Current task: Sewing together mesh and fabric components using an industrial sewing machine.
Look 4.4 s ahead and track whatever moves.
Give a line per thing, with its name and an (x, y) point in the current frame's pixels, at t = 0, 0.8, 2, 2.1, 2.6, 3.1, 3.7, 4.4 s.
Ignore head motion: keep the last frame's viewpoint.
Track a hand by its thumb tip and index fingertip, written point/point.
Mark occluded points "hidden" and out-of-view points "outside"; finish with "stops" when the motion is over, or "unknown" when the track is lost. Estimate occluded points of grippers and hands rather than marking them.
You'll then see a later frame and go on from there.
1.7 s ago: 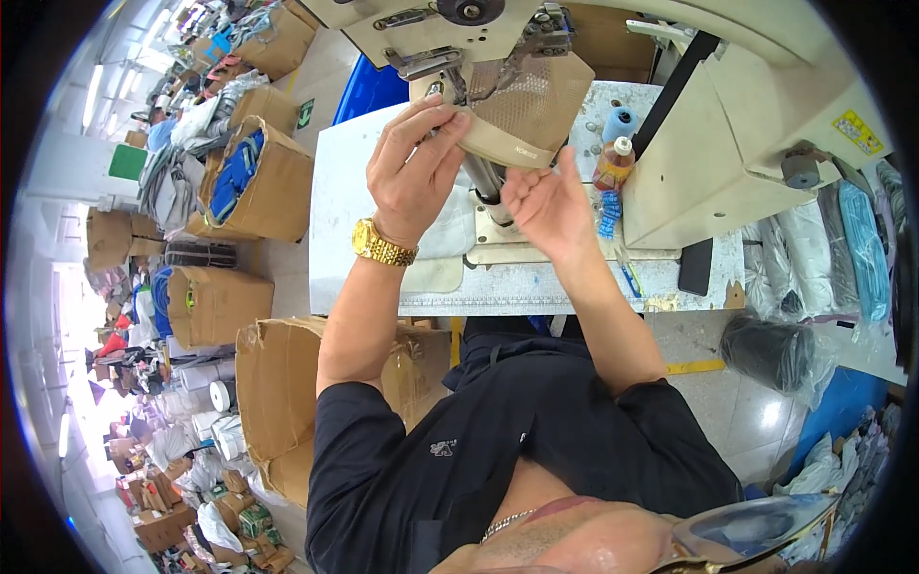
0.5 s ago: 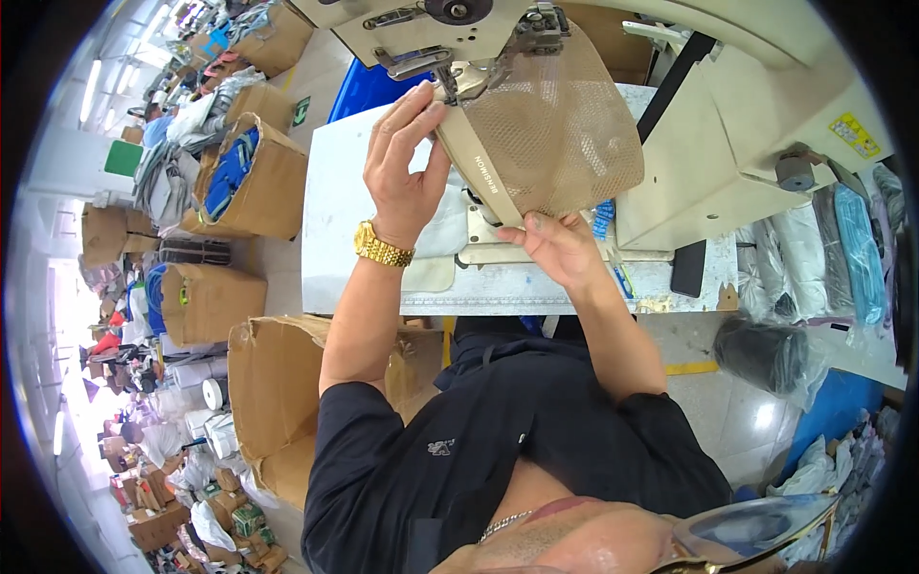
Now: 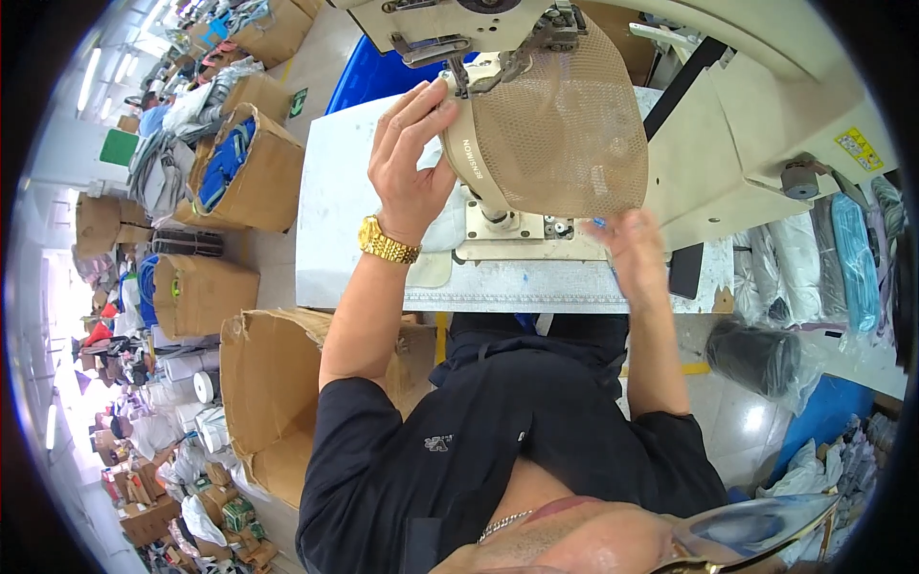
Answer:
beige mesh pouch with fabric trim: (546, 132) (546, 163) (548, 150) (548, 144) (549, 127) (540, 131) (535, 125) (529, 130)
left hand: (461, 126)/(455, 105) (468, 141)/(465, 114) (471, 139)/(468, 106) (471, 143)/(470, 112) (470, 129)/(466, 96) (477, 136)/(464, 103) (470, 149)/(469, 135) (463, 124)/(466, 107)
right hand: (621, 211)/(608, 176) (611, 217)/(610, 183) (616, 198)/(610, 166) (618, 188)/(612, 155) (617, 159)/(609, 130) (579, 180)/(591, 133) (555, 171)/(584, 158) (551, 137)/(588, 110)

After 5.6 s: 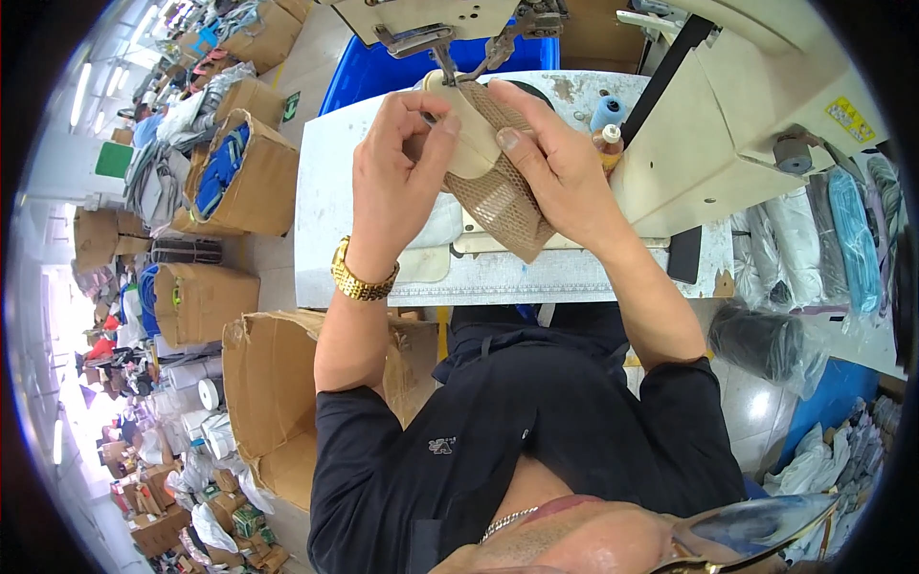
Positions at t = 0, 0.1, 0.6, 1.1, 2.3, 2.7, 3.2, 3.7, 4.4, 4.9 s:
beige mesh pouch with fabric trim: (485, 169) (480, 170) (453, 174) (437, 172) (440, 167) (445, 159) (455, 153) (467, 136) (466, 132) (468, 128)
left hand: (453, 126)/(443, 114) (451, 119)/(439, 109) (439, 105)/(428, 96) (441, 113)/(431, 86) (431, 85)/(424, 67) (428, 84)/(422, 67) (419, 95)/(421, 68) (430, 104)/(420, 87) (434, 98)/(419, 91) (433, 96)/(417, 89)
right hand: (505, 137)/(495, 90) (501, 139)/(495, 89) (482, 151)/(482, 93) (464, 153)/(479, 91) (456, 115)/(460, 67) (461, 105)/(466, 62) (460, 142)/(471, 91) (492, 107)/(477, 83) (503, 100)/(484, 88) (502, 89)/(484, 80)

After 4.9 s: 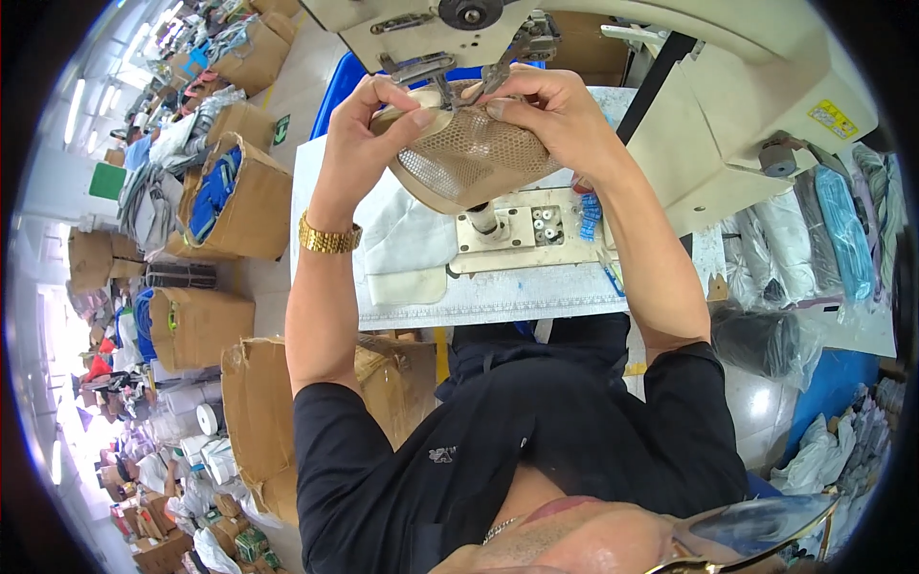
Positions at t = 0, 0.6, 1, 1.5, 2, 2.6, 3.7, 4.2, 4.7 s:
beige mesh pouch with fabric trim: (465, 149) (470, 143) (469, 146) (469, 140) (451, 136) (478, 120) (457, 166) (441, 179) (439, 182)
left hand: (431, 118)/(415, 111) (428, 111)/(411, 111) (430, 105)/(409, 112) (433, 104)/(408, 116) (412, 70)/(407, 82) (463, 46)/(471, 54) (458, 113)/(446, 103) (444, 107)/(421, 116) (440, 108)/(448, 90)
right hand: (497, 109)/(480, 101) (502, 110)/(497, 99) (497, 103)/(490, 90) (505, 106)/(501, 74) (490, 131)/(483, 93) unknown

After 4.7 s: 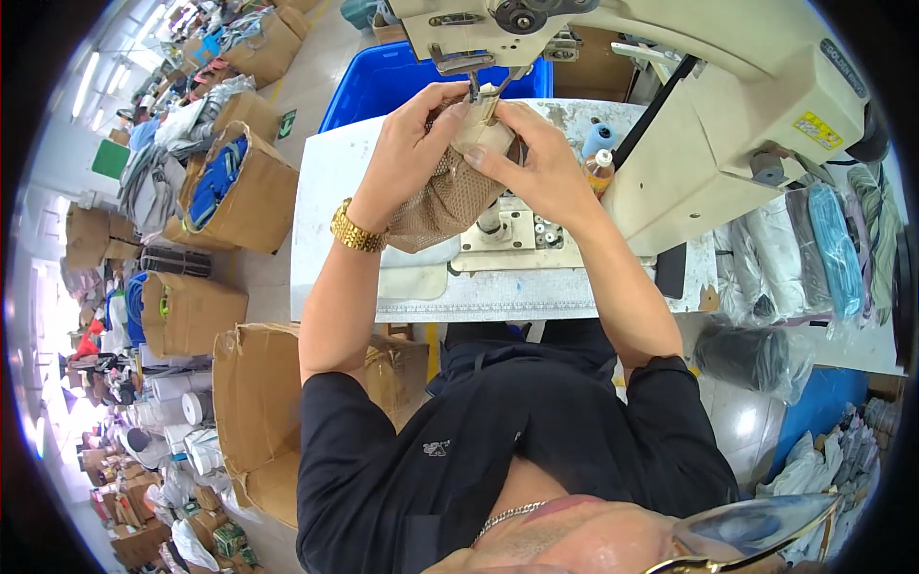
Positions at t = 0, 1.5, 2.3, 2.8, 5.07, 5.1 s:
beige mesh pouch with fabric trim: (454, 175) (463, 178) (479, 176) (474, 169) stops
left hand: (461, 106)/(468, 90) (469, 129)/(462, 93) (486, 138)/(460, 93) (492, 142)/(457, 89) (475, 134)/(456, 99) (477, 143)/(459, 109)
right hand: (471, 157)/(480, 111) (496, 126)/(488, 113) (508, 111)/(493, 104) (515, 113)/(501, 97) (750, 210)/(732, 161) (663, 194)/(652, 149)

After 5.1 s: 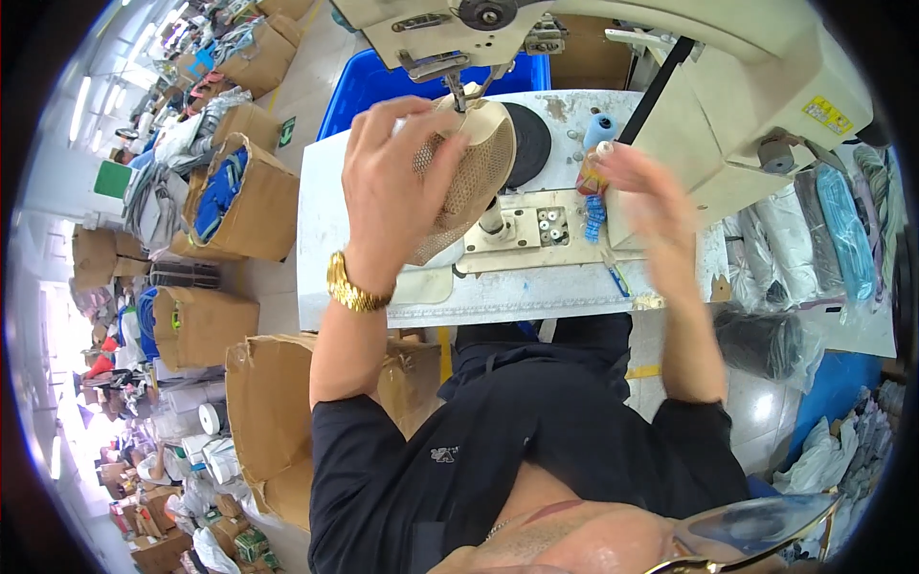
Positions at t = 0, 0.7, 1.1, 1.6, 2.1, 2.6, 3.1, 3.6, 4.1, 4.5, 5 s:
beige mesh pouch with fabric trim: (465, 169) (469, 181) (473, 157) (469, 158) (463, 161) (459, 155) (452, 155) (458, 149) (471, 144) (453, 148) (469, 141)
left hand: (470, 147)/(449, 112) (468, 149)/(450, 134) (467, 154)/(457, 139) (465, 137)/(441, 131) (455, 131)/(439, 117) (455, 131)/(443, 112) (452, 130)/(440, 101) (456, 119)/(452, 92) (471, 117)/(472, 86) (455, 114)/(456, 79) (459, 125)/(448, 93)
right hand: (671, 191)/(657, 142) (499, 129)/(471, 128) (491, 129)/(474, 122) (481, 131)/(472, 119) (477, 129)/(469, 123) (473, 129)/(471, 119) (476, 135)/(472, 120) (810, 147)/(821, 121) unknown

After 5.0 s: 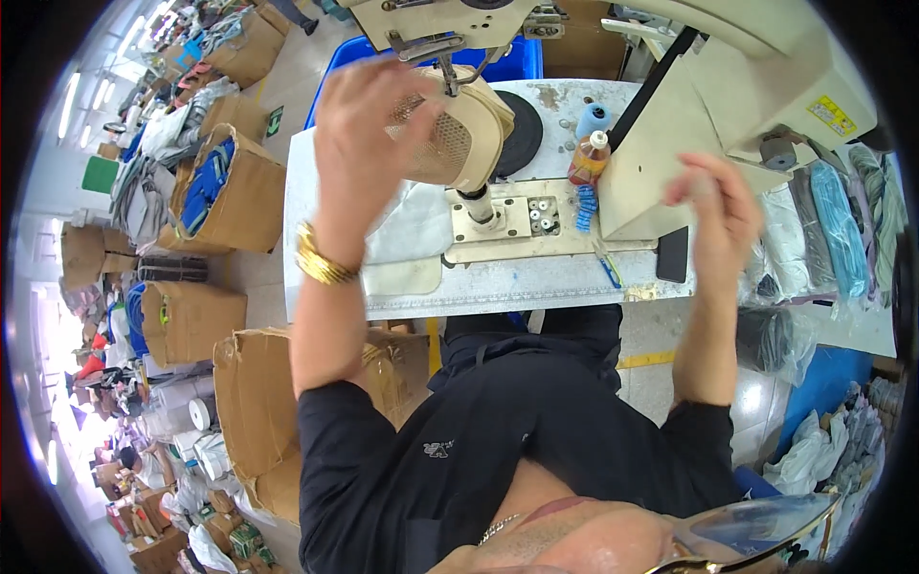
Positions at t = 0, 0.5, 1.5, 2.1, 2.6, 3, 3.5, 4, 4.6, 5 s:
beige mesh pouch with fabric trim: (452, 129) (444, 122) (439, 112) (434, 119) (433, 117) (407, 119) (394, 164) (403, 166) (399, 154) (398, 151)
left hand: (442, 112)/(431, 79) (438, 115)/(431, 100) (435, 106)/(430, 84) (438, 102)/(424, 87) (438, 101)/(423, 87) (434, 119)/(432, 104) (439, 135)/(440, 105) (441, 125)/(436, 93) (444, 154)/(442, 117) (440, 136)/(437, 98)
right hand: (694, 175)/(680, 156) (474, 89)/(487, 97) (444, 128)/(442, 139) (449, 112)/(449, 130) (442, 156)/(449, 160) (447, 147)/(450, 154) (441, 209)/(434, 188) (453, 196)/(445, 167) (454, 176)/(442, 146) (452, 156)/(440, 134)

